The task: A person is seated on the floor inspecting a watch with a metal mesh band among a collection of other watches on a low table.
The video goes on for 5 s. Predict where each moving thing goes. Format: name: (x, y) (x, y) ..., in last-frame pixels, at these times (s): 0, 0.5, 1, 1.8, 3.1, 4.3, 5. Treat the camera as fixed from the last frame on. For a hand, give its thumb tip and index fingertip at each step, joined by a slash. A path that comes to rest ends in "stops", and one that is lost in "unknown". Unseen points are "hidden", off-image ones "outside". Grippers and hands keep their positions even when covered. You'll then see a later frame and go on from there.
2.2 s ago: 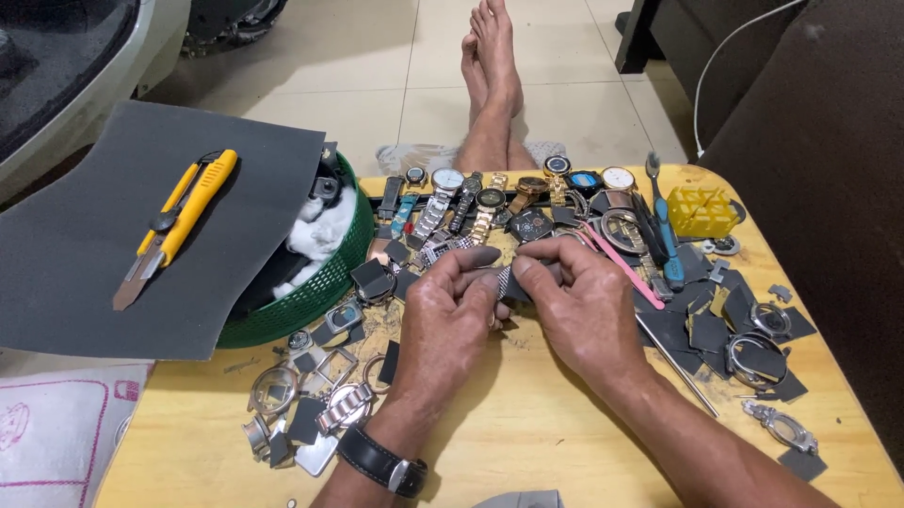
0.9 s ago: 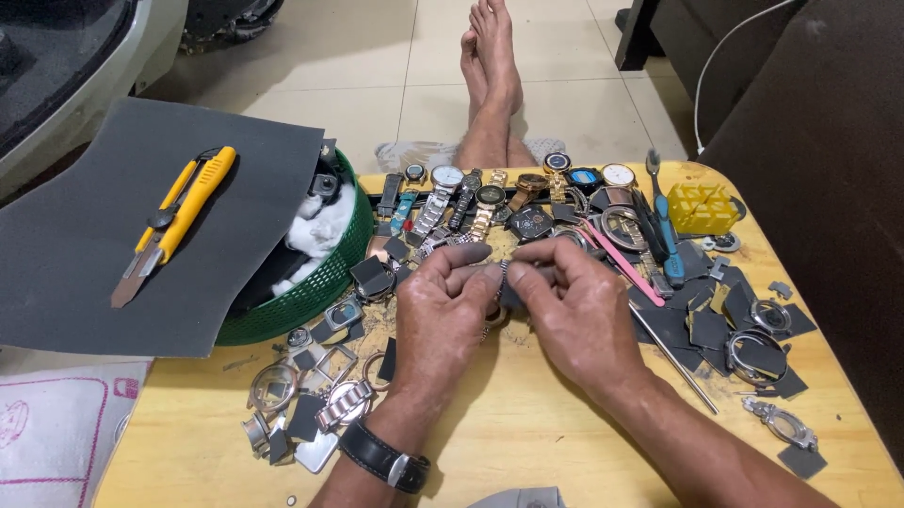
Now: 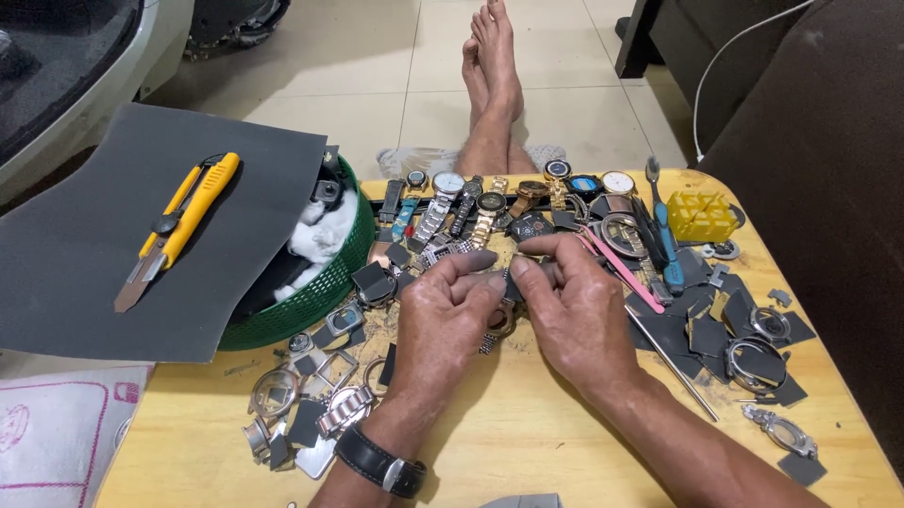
gold-cased watch with metal mesh band: (500, 316) (502, 313) (503, 314) (505, 314) (517, 309) (506, 303) (499, 305)
small dark gray sandpaper piece: (516, 284) (529, 268) (525, 267) (532, 267) (528, 265) (522, 277) (516, 275)
left hand: (492, 284)/(487, 258) (499, 297)/(490, 260) (498, 307)/(488, 256) (501, 310)/(495, 258) (513, 302)/(519, 285) (493, 286)/(517, 285) (491, 273)/(513, 287)
right hand: (526, 263)/(524, 250) (526, 268)/(529, 245) (519, 273)/(524, 251) (522, 268)/(529, 249) (528, 261)/(536, 235) (517, 269)/(515, 249) (512, 275)/(509, 255)

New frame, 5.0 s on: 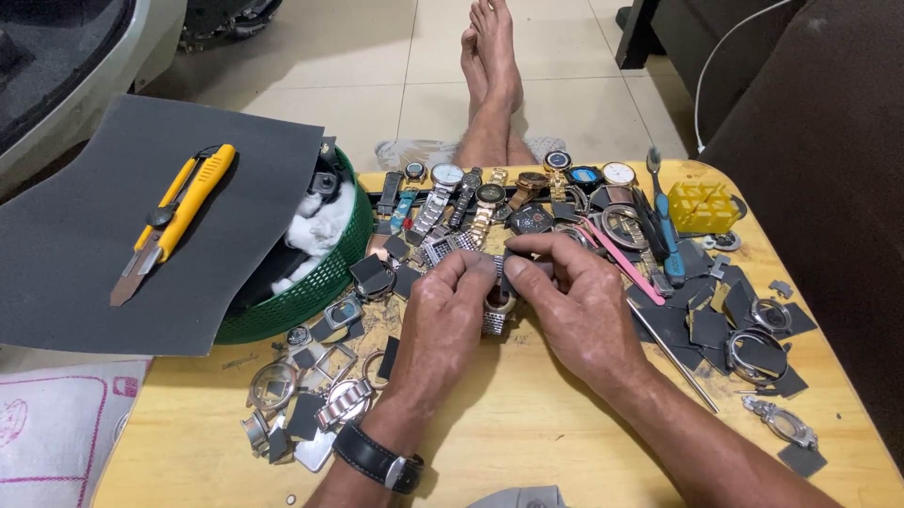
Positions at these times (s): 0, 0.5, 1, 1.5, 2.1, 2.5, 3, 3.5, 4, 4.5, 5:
small dark gray sandpaper piece: (516, 268) (513, 271) (511, 277) (505, 280) (507, 277) (511, 271) (513, 272) (506, 276) (499, 286) (506, 272) (511, 262)

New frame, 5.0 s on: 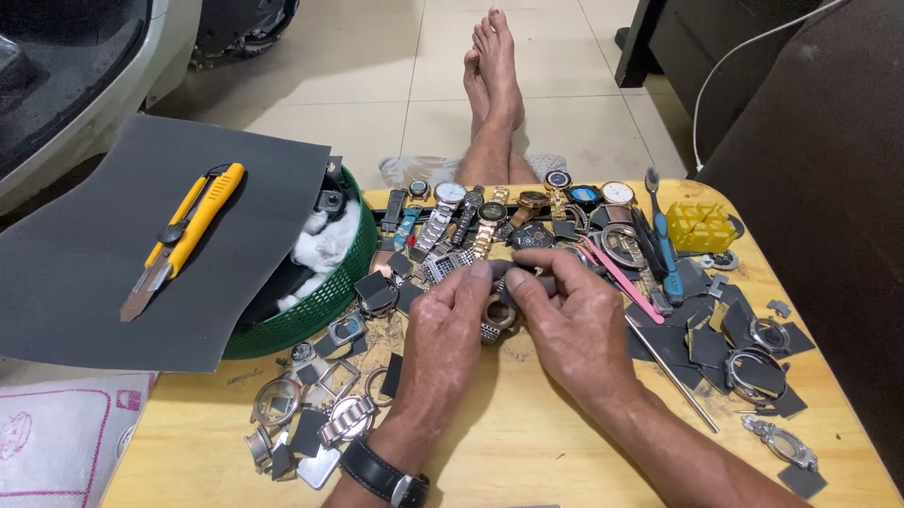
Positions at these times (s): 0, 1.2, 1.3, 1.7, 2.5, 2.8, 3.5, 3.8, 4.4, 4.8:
small dark gray sandpaper piece: (513, 278) (517, 282) (508, 298) (513, 291) (518, 287) (513, 290) (529, 287) (523, 292) (512, 292) (515, 293)
left hand: (484, 273)/(513, 283) (487, 266)/(498, 261) (498, 266)/(506, 254) (492, 312)/(501, 257) (497, 303)/(503, 261) (492, 299)/(498, 259) (496, 308)/(503, 262) (500, 278)/(514, 307) (489, 280)/(508, 308) (490, 281)/(510, 304)
right hand: (515, 284)/(517, 260) (521, 276)/(519, 258) (508, 287)/(504, 267) (523, 271)/(523, 253) (524, 271)/(526, 255) (520, 273)/(522, 258) (529, 271)/(533, 252) (524, 272)/(529, 251) (516, 281)/(517, 260) (522, 278)/(523, 261)

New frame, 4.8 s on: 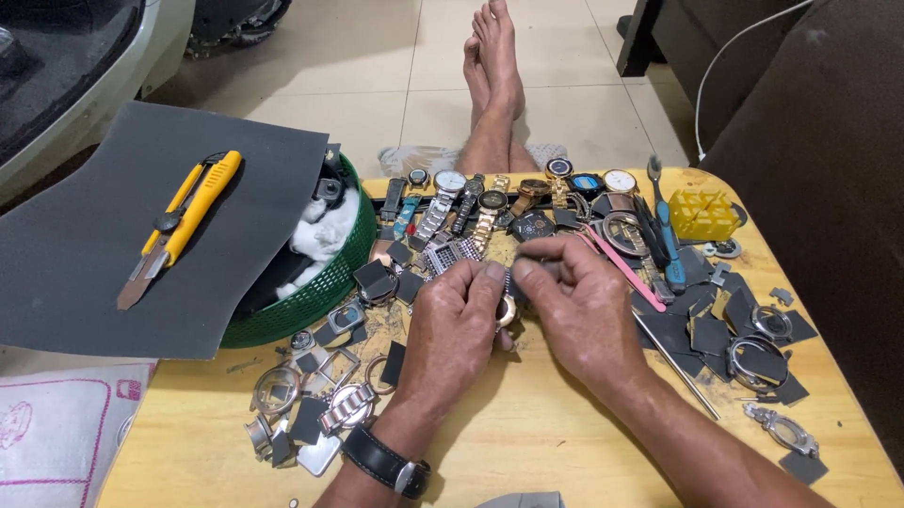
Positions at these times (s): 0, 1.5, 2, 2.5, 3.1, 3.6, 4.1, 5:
small dark gray sandpaper piece: (517, 284) (516, 284) (533, 257) (535, 256) (539, 259) (539, 258) (516, 293) (522, 287)
left hand: (492, 271)/(512, 295) (495, 273)/(513, 291) (498, 277)/(517, 293) (497, 279)/(515, 295) (509, 282)/(516, 307) (508, 282)/(518, 303) (489, 282)/(513, 287) (505, 300)/(523, 277)

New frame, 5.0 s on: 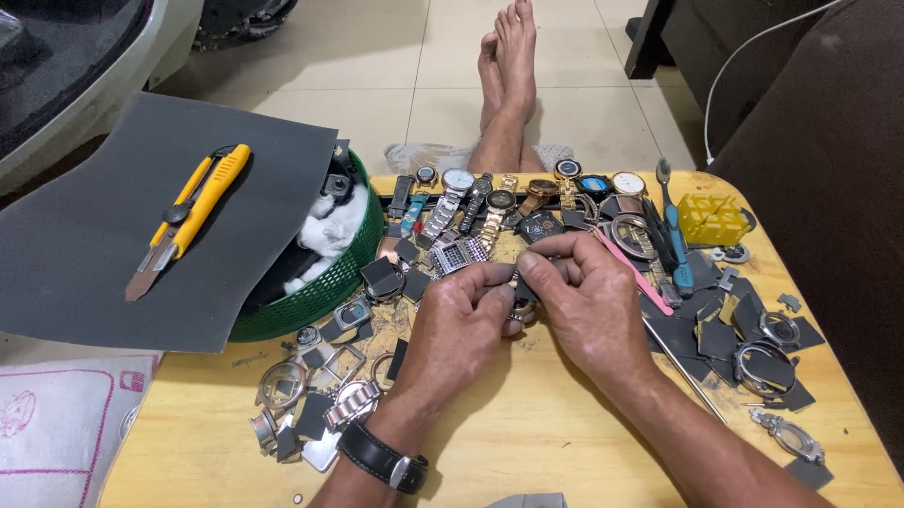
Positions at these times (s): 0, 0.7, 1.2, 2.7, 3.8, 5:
left hand: (509, 298)/(527, 275) (511, 295)/(533, 273) (507, 287)/(527, 263) (508, 288)/(528, 265) (509, 291)/(526, 270) (504, 290)/(514, 260)

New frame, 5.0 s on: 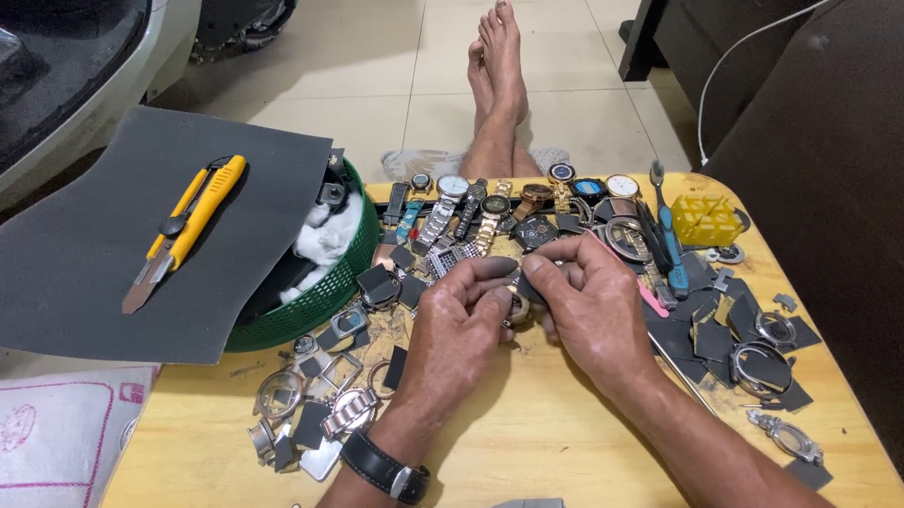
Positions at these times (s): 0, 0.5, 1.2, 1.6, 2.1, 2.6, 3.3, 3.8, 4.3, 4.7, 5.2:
small dark gray sandpaper piece: (530, 286) (542, 280) (523, 296) (522, 295) (525, 292) (521, 297) (524, 294) (530, 283) (545, 268) stops
left hand: (502, 296)/(512, 266) (507, 280)/(511, 306) (499, 272)/(516, 305) stops
right hand: (530, 262)/(534, 259) (541, 267)/(543, 246) (525, 273)/(526, 262) (523, 273)/(524, 262) (526, 271)/(527, 263) (524, 272)/(523, 265) (525, 272)/(524, 264) (531, 262)/(530, 252) (525, 267)/(532, 248) (524, 267)/(533, 242) (530, 262)/(538, 241)

